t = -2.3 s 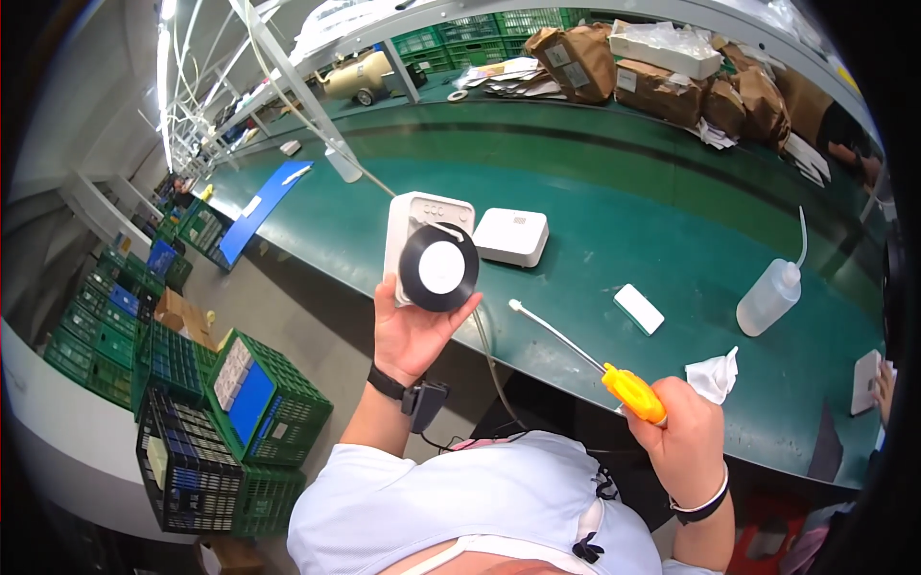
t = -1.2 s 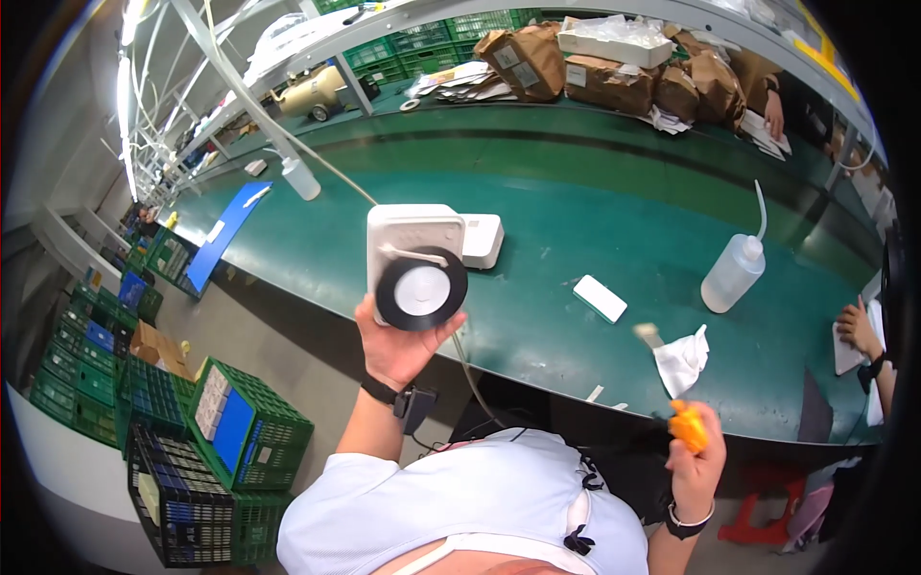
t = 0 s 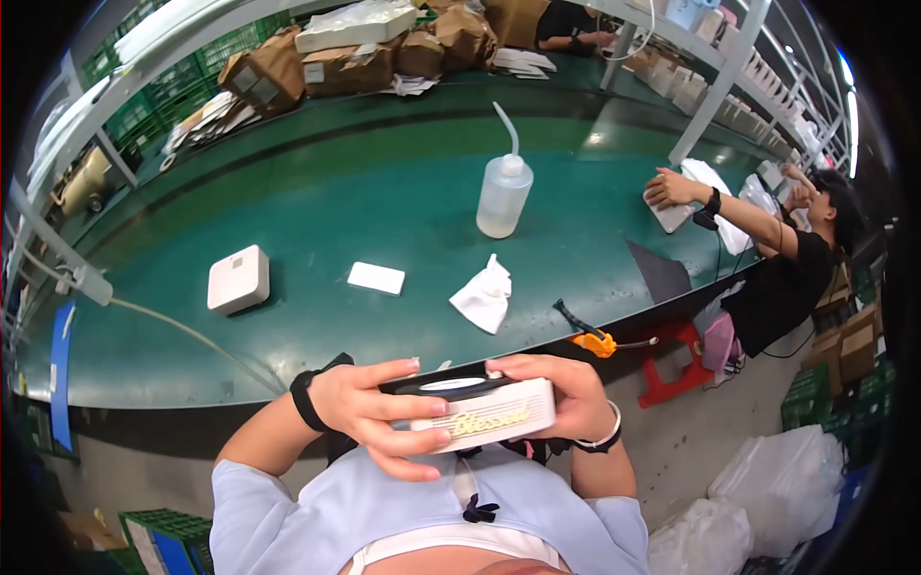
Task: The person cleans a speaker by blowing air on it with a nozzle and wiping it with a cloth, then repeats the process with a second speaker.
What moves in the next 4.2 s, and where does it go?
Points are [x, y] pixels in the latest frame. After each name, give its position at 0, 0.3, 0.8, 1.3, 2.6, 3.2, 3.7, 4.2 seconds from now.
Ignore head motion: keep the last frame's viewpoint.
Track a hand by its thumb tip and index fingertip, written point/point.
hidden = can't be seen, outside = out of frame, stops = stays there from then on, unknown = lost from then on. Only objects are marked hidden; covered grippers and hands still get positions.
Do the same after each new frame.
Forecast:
white record-player-style speaker: [479, 411] [699, 290] [652, 214] [643, 213] stops
white cloth: [484, 296] [484, 296] [490, 294] [441, 304] [459, 282] [434, 273] [434, 270] [442, 275]
translucent squeeze bottle: [504, 197] [504, 197] [504, 197] [504, 197] [546, 375] [520, 379] [491, 387] [486, 377]
left hand: [424, 411]/[438, 462] [435, 355]/[460, 298] [471, 306]/[471, 281] [428, 291]/[428, 283] [446, 273]/[441, 271] [427, 252]/[433, 241] [436, 269]/[435, 234] [443, 279]/[443, 236]
right hand: [512, 439]/[507, 367] [714, 324]/[724, 303] [657, 223]/[668, 217] [706, 371]/[717, 355] [518, 396]/[561, 349] [498, 404]/[533, 360] [477, 408]/[514, 369] [469, 396]/[510, 361]

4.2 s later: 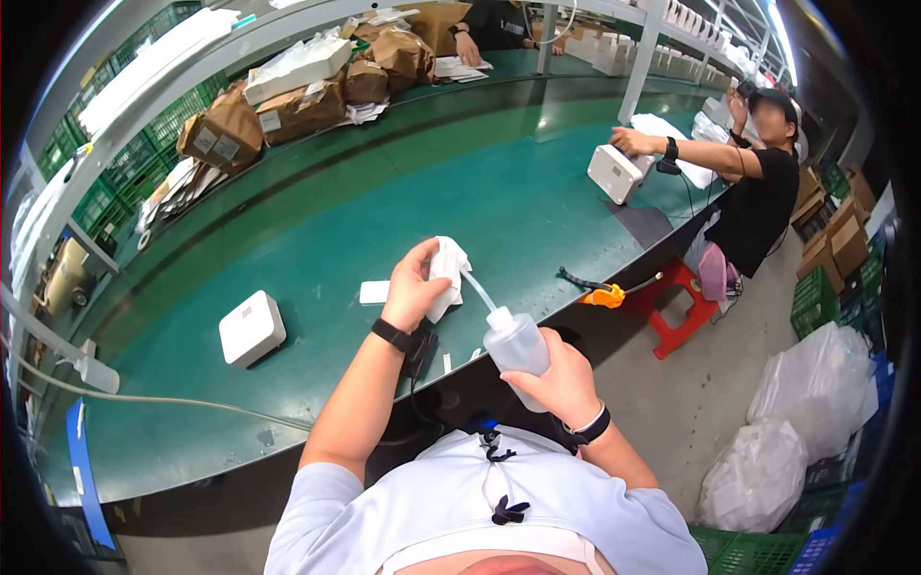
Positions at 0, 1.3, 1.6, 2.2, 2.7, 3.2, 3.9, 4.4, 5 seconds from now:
white record-player-style speaker: [252, 329] [252, 329] [252, 329] [252, 329] [252, 329] [252, 329] [252, 329] [251, 328] [267, 373]
orange air blow gun with hose: [604, 296] [604, 296] [604, 296] [610, 305] [609, 312] [578, 305] [611, 350] [539, 393] [496, 391]
white cloth: [448, 276] [441, 270] [441, 269] [449, 269] [434, 257] [433, 258] [433, 241] stops
translucent squeeze bottle: [518, 355] [493, 202] stops
left hand: [450, 280]/[438, 241] [441, 275]/[424, 236] [444, 272]/[428, 235] [452, 272]/[434, 233] [435, 257]/[414, 224] [433, 261]/[411, 227] [416, 231]/[398, 216] [248, 357]/[228, 297] [266, 411]/[220, 349]
right hand: [507, 378]/[534, 336] [493, 257]/[516, 231] [586, 336]/[597, 330] [610, 294]/[610, 294] [609, 289]/[595, 283] [557, 305]/[559, 290] [592, 337]/[590, 332] [527, 414]/[532, 375] [505, 419]/[505, 370]

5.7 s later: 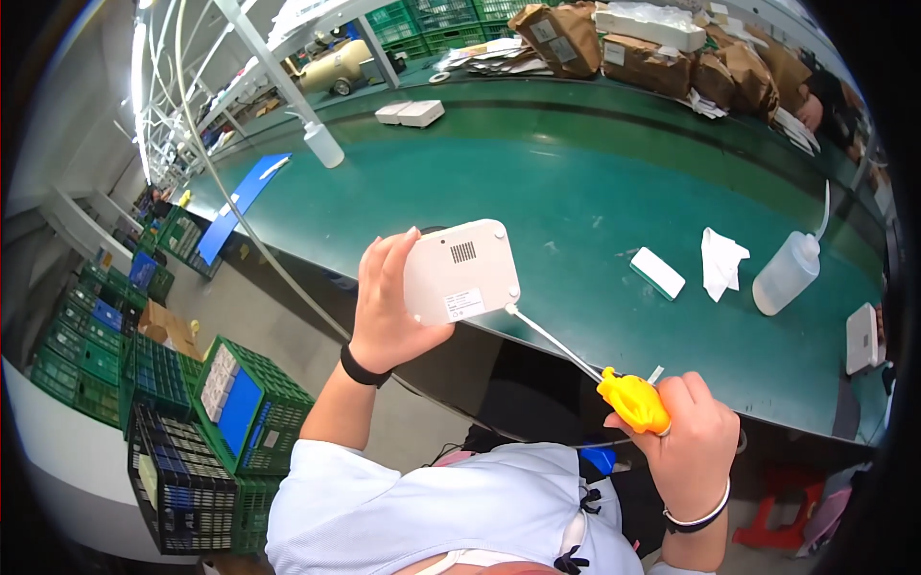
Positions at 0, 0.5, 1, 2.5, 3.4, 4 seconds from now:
white record-player-style speaker: [459, 272] [464, 270] [438, 223] [551, 359] [550, 437] [561, 453]
orange air blow gun with hose: [633, 401] [665, 416] [645, 417] [785, 445] stops
white cloth: [722, 262] [722, 262] [722, 262] [708, 258] [570, 410] [602, 414]
left hand: [442, 310]/[417, 231] [447, 315]/[424, 220] [376, 232]/[446, 217] [530, 397]/[499, 293] [522, 468]/[568, 346] [525, 481]/[575, 361]
right hand: [602, 437]/[655, 411] [641, 423]/[685, 410] [629, 434]/[656, 416] [713, 258]/[720, 244] [572, 394]/[575, 382] [616, 408]/[618, 392]

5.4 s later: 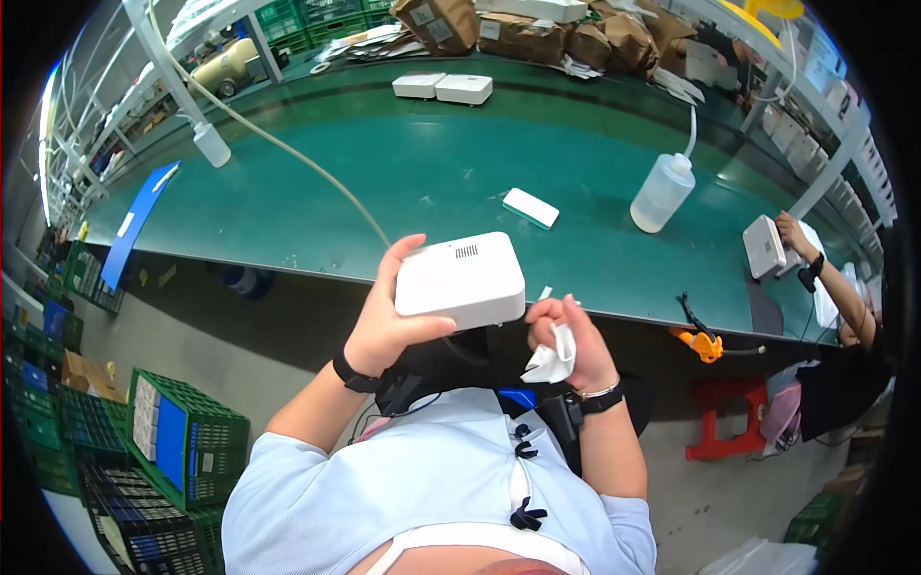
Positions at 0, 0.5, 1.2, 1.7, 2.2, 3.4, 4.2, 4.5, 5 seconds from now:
white record-player-style speaker: [460, 282] [543, 353] [748, 253] [789, 241] stops
white record-player-style speaker: [463, 89] [463, 89] [463, 89] [463, 89] [463, 89] [586, 113] [432, 145] [417, 167] [444, 153]
white record-player-style speaker: [416, 86] [416, 86] [416, 86] [416, 86] [416, 86] [545, 78] [436, 120] [374, 153] [374, 153]
white cloth: [551, 356] [579, 407] [734, 269] [685, 253] [641, 277] [633, 280] [633, 270] [626, 254] [600, 232]
left hand: [445, 320]/[425, 243] [495, 383]/[526, 313] [439, 352]/[468, 295] [425, 346]/[455, 295] [464, 279]/[518, 237] [567, 129]/[582, 93] [409, 181]/[427, 113] [396, 197]/[412, 132] [423, 184]/[436, 112]
right hand: [564, 297]/[529, 317] [573, 367]/[555, 340] [753, 253]/[755, 261] [689, 251]/[710, 245] [640, 286]/[653, 274] [632, 297]/[640, 290] [633, 277]/[640, 272] [625, 258]/[631, 252] [659, 360]/[673, 364]

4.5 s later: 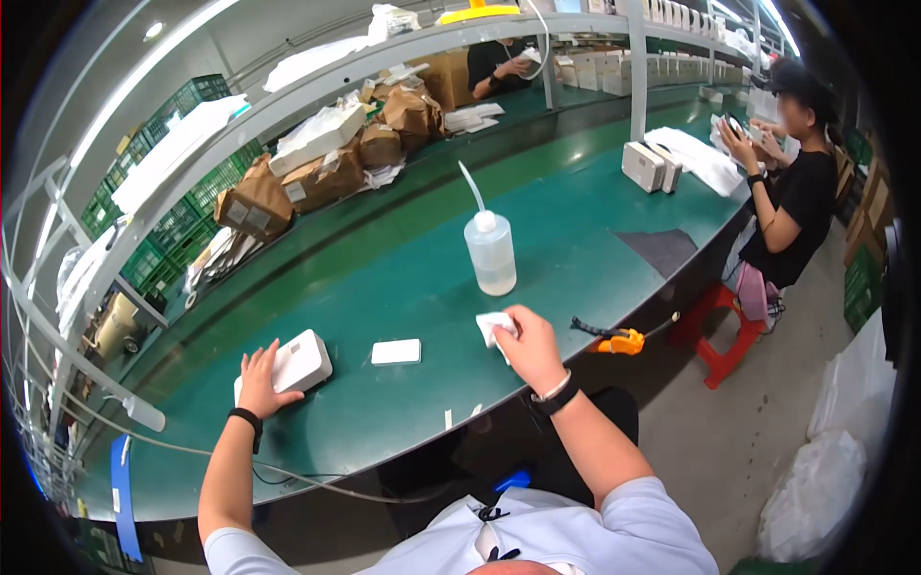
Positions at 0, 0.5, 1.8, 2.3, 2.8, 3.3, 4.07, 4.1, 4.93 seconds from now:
white record-player-style speaker: [299, 364] [304, 348] [263, 469] [231, 441] [234, 443] [313, 446] [486, 450] [498, 455] [658, 192]
orange air blow gun with hose: [620, 342] [620, 342] [440, 461] [424, 451] [487, 447] [616, 343] [582, 367] stops
white cloth: [495, 328] [459, 331] stops
left hand: [298, 400]/[274, 341] [304, 385]/[274, 322] [294, 503]/[216, 457] [209, 462]/[245, 434] [259, 469]/[199, 452] [277, 471]/[299, 427] [466, 491]/[466, 490] [471, 492]/[481, 502] [349, 477]/[308, 428]
right hand: [496, 332]/[500, 321] [595, 377]/[612, 366] [449, 472]/[457, 449] [433, 453]/[448, 439] [477, 469]/[479, 456] [594, 347]/[598, 339] [524, 459]/[506, 429] [524, 464]/[510, 425] [661, 207]/[670, 202]

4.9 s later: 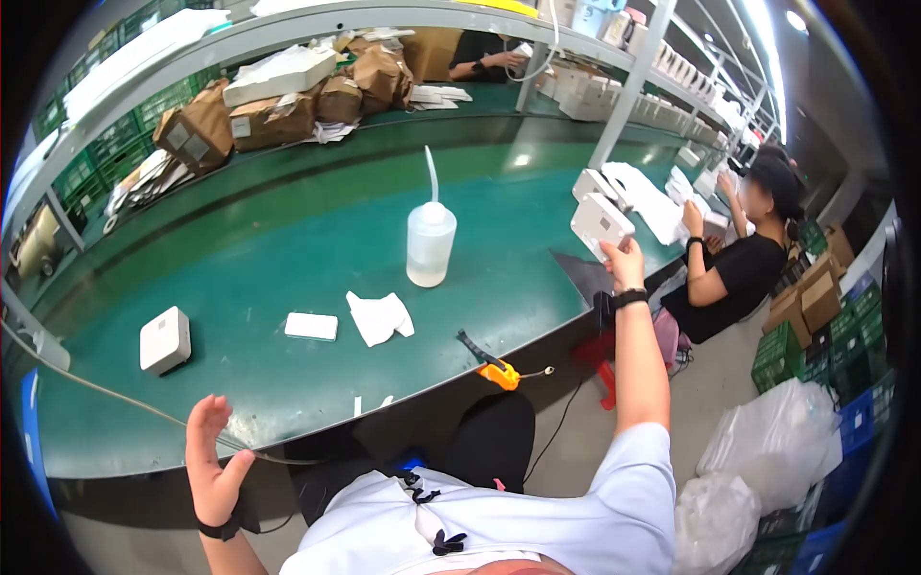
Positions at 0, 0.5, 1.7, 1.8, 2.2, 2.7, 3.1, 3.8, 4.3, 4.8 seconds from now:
white record-player-style speaker: [602, 227] [587, 214] stops
white record-player-style speaker: [164, 341] [164, 341] [205, 423] [202, 456] [207, 502] [215, 518] [213, 541] [193, 519] [176, 492] [255, 415]
orange air blow gun with hose: [499, 375] [499, 375] [535, 347] [475, 356] [313, 478] [294, 466] [297, 464] [339, 471] [525, 349] [515, 369]
left hand: [257, 460]/[217, 402] [215, 418]/[212, 387] [189, 457]/[199, 426] [191, 489]/[192, 454] [210, 526]/[194, 504] [217, 539]/[188, 504] [205, 550]/[215, 530] [210, 534]/[214, 511] [193, 509]/[201, 515] [225, 450]/[253, 415]
right hand: [600, 241]/[609, 238] [602, 242]/[610, 235] [524, 355]/[534, 333] [480, 364]/[479, 335] [339, 476]/[336, 454] [316, 475]/[322, 447] [313, 469]/[321, 442] [350, 481]/[364, 458] [505, 366]/[501, 346] [492, 373]/[504, 357]

